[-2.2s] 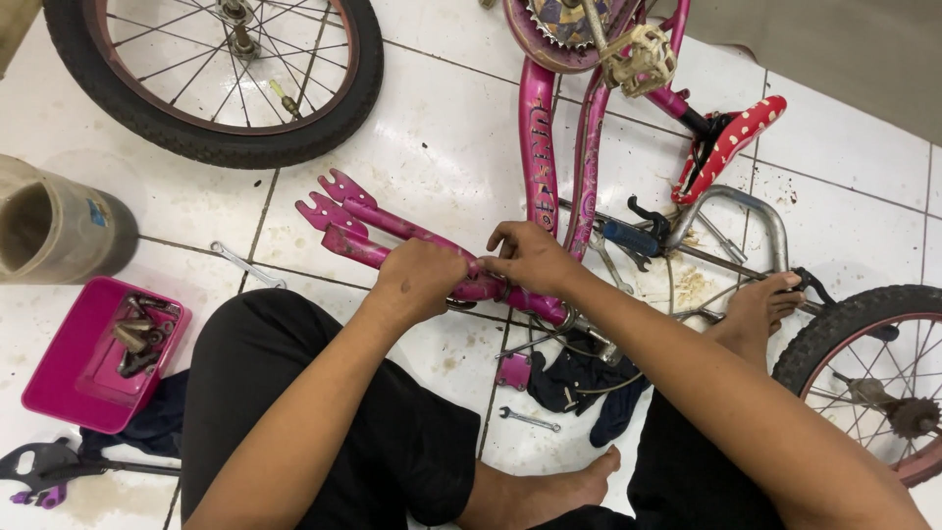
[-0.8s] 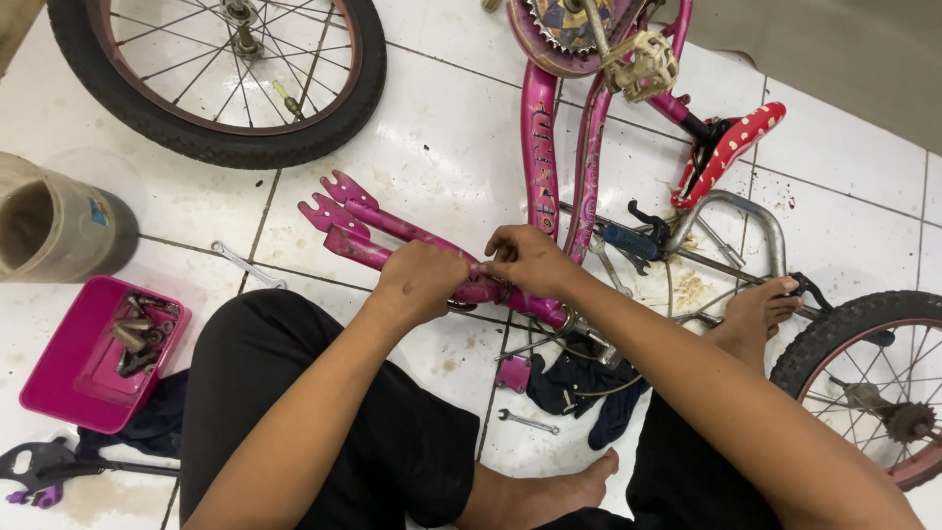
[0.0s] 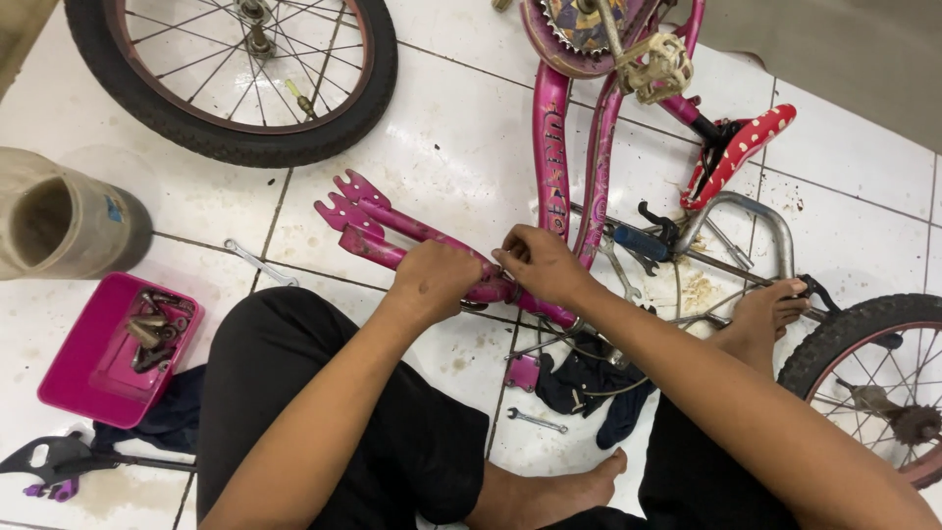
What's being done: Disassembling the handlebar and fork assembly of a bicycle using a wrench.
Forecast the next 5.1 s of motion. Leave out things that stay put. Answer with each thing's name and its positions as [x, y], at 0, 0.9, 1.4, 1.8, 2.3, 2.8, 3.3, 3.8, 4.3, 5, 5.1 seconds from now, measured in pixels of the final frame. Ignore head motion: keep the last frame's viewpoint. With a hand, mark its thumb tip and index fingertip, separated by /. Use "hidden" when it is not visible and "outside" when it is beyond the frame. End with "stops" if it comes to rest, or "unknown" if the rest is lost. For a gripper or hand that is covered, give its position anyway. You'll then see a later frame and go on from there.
pink bicycle frame with fork: [553, 199] [528, 202] [479, 190] [535, 194] [544, 210] [545, 193] stops
small silver combination wrench: [261, 264] [248, 258] [242, 255] [230, 189] [491, 108] [558, 235] [520, 275] [499, 279] [495, 276] stops
left hand: [441, 297]/[452, 283] [490, 255]/[480, 242] [433, 197]/[432, 199] [486, 217]/[483, 210] [475, 259]/[487, 230] [458, 309]/[455, 287] [453, 304]/[460, 283] [453, 305]/[461, 281] [452, 304]/[470, 271] [451, 302]/[478, 253] [451, 303]/[480, 254]
right hand: [500, 259]/[506, 254] [264, 273]/[267, 269] [270, 275]/[280, 272] [241, 191]/[247, 192] [503, 103]/[500, 105] [558, 236]/[571, 207] [519, 275]/[522, 272] [508, 302]/[499, 298] [496, 297]/[487, 290] stops

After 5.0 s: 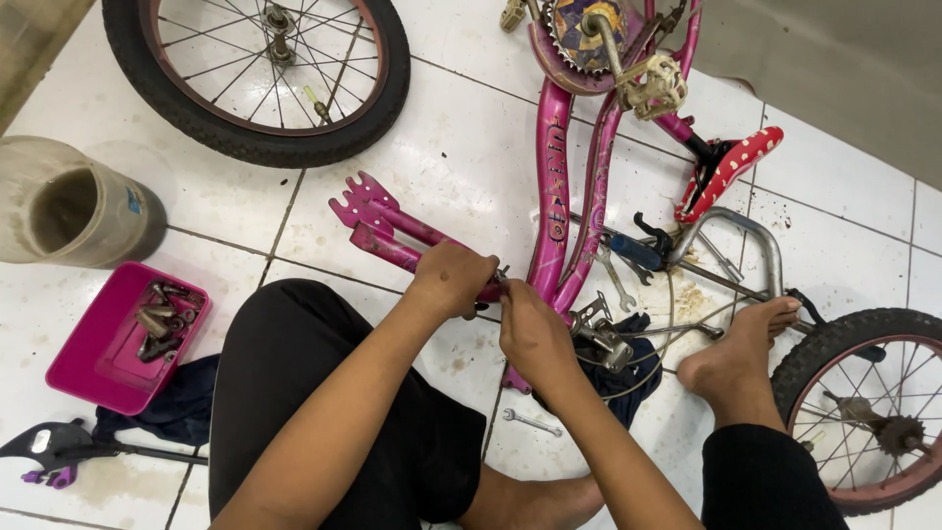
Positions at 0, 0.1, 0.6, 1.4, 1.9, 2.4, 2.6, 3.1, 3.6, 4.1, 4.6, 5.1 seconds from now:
small silver combination wrench: [502, 278] [503, 280] [514, 284] [531, 290] [510, 289] [505, 284] [514, 288] [538, 289] [515, 288] [557, 297] [531, 288] [516, 285]
right hand: [504, 304]/[502, 299] [502, 304]/[500, 300] [502, 298]/[503, 288] [549, 288]/[545, 299] [518, 308]/[526, 312] [513, 298]/[514, 320] [525, 299]/[524, 305] [551, 297]/[542, 305] [522, 299]/[521, 313] [555, 286]/[541, 292] [537, 294]/[531, 305] [527, 298]/[514, 306]

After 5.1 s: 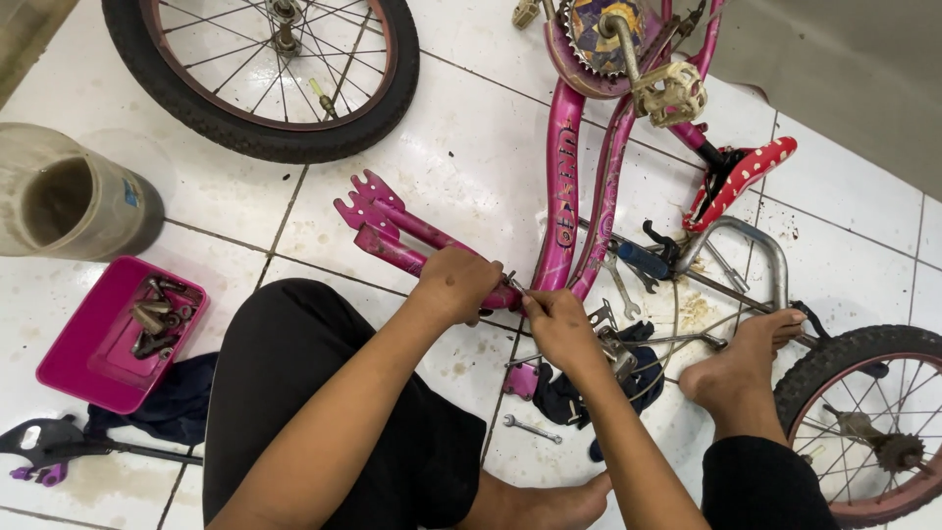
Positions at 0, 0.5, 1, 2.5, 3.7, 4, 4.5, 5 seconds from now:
small silver combination wrench: [520, 289] [514, 289] [512, 288] [511, 285] [535, 272] [535, 278] [539, 271] [546, 268]
right hand: [531, 303]/[517, 310] [517, 302]/[509, 312] [518, 314]/[514, 312] [528, 327]/[521, 304] [506, 287]/[516, 280] [524, 298]/[516, 281] [524, 297]/[516, 289] [527, 287]/[523, 272]

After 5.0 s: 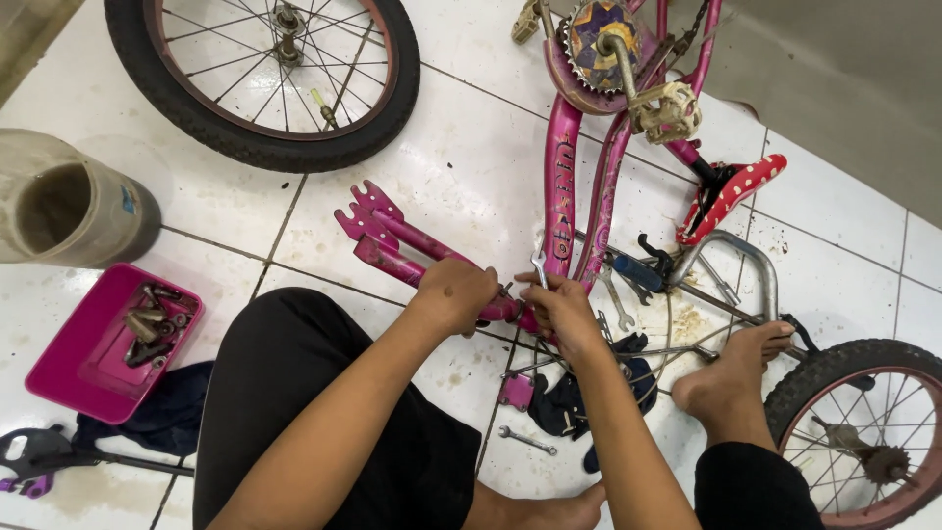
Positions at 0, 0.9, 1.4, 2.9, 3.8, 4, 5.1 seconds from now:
small silver combination wrench: [542, 277] [532, 274] [533, 274] [516, 303] [517, 307] [518, 302] [513, 297]
right hand: [523, 295]/[519, 280] [506, 295]/[513, 275] [504, 295]/[512, 269] [528, 318]/[518, 306] [525, 327]/[518, 311] [529, 323]/[520, 308] [532, 310]/[522, 308]

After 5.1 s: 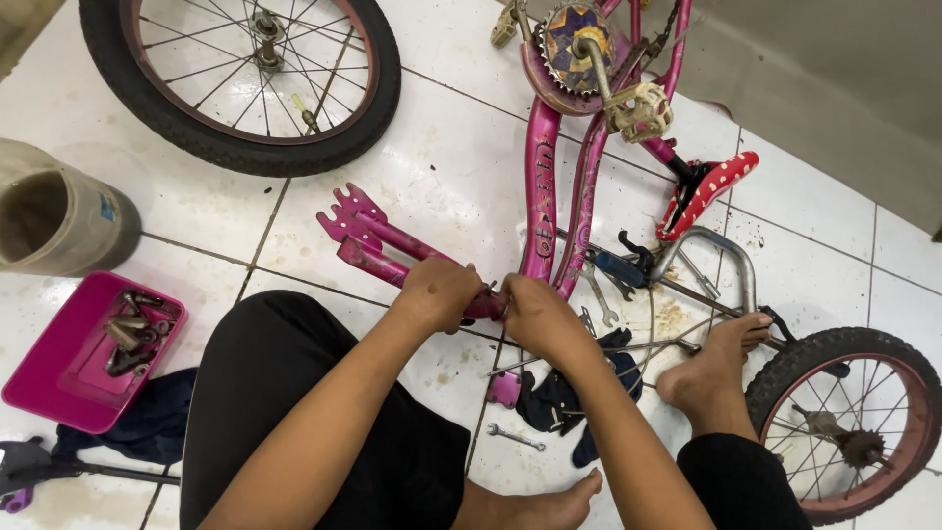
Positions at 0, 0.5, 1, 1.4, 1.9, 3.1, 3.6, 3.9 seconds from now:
left hand: [438, 321]/[467, 272] [442, 321]/[465, 291] [444, 322]/[470, 296] [443, 321]/[479, 289] [445, 322]/[477, 291] [443, 327]/[471, 300] stops
right hand: [518, 308]/[507, 307] [526, 322]/[512, 302] [517, 329]/[508, 303] [518, 330]/[506, 306] [514, 331]/[503, 320] [539, 331]/[506, 301] [507, 346]/[503, 304] [500, 343]/[501, 336]

